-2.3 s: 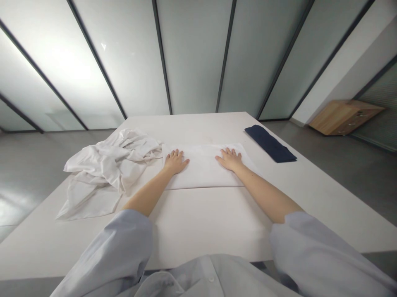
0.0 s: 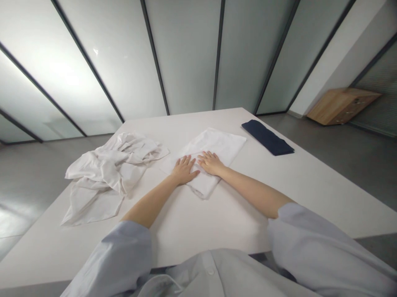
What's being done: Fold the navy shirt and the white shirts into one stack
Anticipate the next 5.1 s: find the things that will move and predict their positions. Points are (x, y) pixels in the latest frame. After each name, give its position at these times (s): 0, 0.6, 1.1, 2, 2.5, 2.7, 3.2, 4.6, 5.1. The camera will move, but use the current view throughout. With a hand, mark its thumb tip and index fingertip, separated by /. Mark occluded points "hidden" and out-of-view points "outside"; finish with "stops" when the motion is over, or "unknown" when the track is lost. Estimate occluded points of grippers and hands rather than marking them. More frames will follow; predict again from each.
white shirt: (208, 157) (204, 164) (204, 164) (202, 166) (202, 168) (202, 170) (200, 169) (199, 136) (195, 150)
left hand: (199, 171)/(195, 160) (196, 168)/(193, 163) (185, 158)/(178, 157) (187, 155)/(183, 150) (184, 156)/(184, 149) (184, 160)/(184, 148) (187, 156)/(185, 152) (183, 120)/(182, 118) (182, 162)/(187, 158)
right hand: (197, 163)/(197, 157) (218, 149)/(217, 146) (224, 150)/(224, 152) (219, 155)/(216, 144) (219, 152)/(216, 147) (219, 154)/(214, 147) (219, 154)/(215, 148) (218, 118)/(219, 116) (223, 155)/(216, 151)

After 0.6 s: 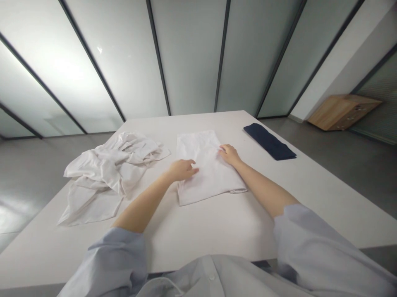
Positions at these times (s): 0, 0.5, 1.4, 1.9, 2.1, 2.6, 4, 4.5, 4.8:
white shirt: (205, 166) (205, 166) (203, 167) (203, 170) (203, 172) (201, 171) (200, 138) (196, 151) (198, 152)
left hand: (197, 170)/(194, 164) (186, 159)/(179, 158) (188, 156)/(184, 150) (185, 158)/(185, 150) (185, 161)/(185, 149) (188, 157)/(187, 153) (185, 121)/(185, 118) (183, 163)/(188, 159) (180, 168)/(187, 162)
right hand: (220, 151)/(218, 148) (225, 152)/(226, 154) (220, 157)/(218, 146) (220, 154)/(217, 149) (221, 156)/(216, 149) (221, 156)/(217, 150) (221, 119)/(222, 118) (224, 157)/(217, 153) (225, 163)/(218, 160)

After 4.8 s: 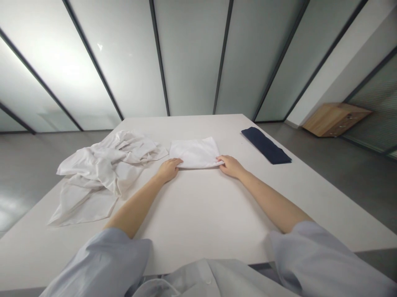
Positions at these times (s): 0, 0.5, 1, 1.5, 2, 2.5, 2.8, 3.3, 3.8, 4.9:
left hand: (177, 169)/(184, 162) (181, 166)/(186, 160) (177, 168)/(182, 161) (175, 162)/(178, 158) (173, 173)/(185, 161) (176, 167)/(181, 164) (177, 159)/(177, 161) (174, 157)/(173, 161) (182, 159)/(181, 149) (177, 157)/(173, 152)
right hand: (221, 165)/(215, 162) (218, 164)/(212, 160) (217, 165)/(211, 160) (219, 163)/(214, 160) (219, 164)/(215, 161) (221, 163)/(216, 161) (219, 159)/(217, 160) (218, 156)/(221, 163) (216, 155)/(216, 150) (207, 156)/(216, 155)

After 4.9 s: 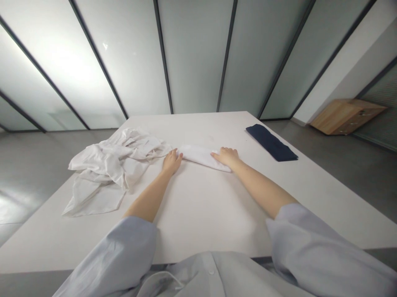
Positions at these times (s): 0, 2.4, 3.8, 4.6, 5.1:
white shirt: (203, 157) hidden (269, 139) (273, 141) (273, 141)

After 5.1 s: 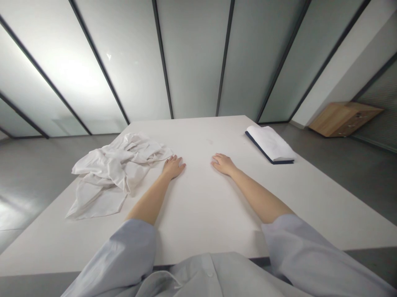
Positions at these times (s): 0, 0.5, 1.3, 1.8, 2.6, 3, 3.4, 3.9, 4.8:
white shirt: (113, 162) (113, 162) (113, 162) (113, 162) (145, 135) (211, 159) (209, 162) (206, 165) (207, 167)
left hand: (184, 165)/(181, 159) (184, 165)/(181, 159) (184, 165)/(181, 159) (178, 163)/(176, 156) (141, 121)/(146, 125) (209, 153)/(208, 152) (204, 174)/(202, 166) (187, 161)/(188, 165) (201, 165)/(198, 164)

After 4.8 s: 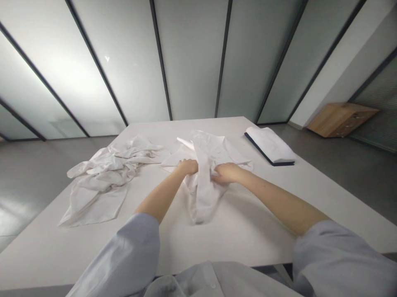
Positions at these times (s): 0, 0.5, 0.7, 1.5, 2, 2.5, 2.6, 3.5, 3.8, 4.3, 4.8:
white shirt: (207, 169) (209, 173) (210, 167) (214, 169) (203, 149) (201, 150) (201, 149) (201, 150) (201, 150) (201, 155) (204, 169)
left hand: (200, 167)/(197, 166) (199, 175)/(207, 165) (192, 157)/(194, 150) (206, 170)/(200, 155) (197, 161)/(190, 157) (185, 159)/(174, 152) (183, 159)/(173, 152) (184, 167)/(182, 159) (180, 164)/(173, 158) (183, 168)/(177, 164) (193, 161)/(190, 152)
right hand: (211, 177)/(215, 175) (217, 164)/(220, 155) (214, 168)/(223, 161) (220, 173)/(228, 165) (202, 159)/(209, 152) (214, 162)/(217, 155) (215, 165)/(219, 156) (222, 164)/(226, 157) (222, 163)/(226, 157) (222, 165)/(228, 163) (214, 158)/(216, 151)

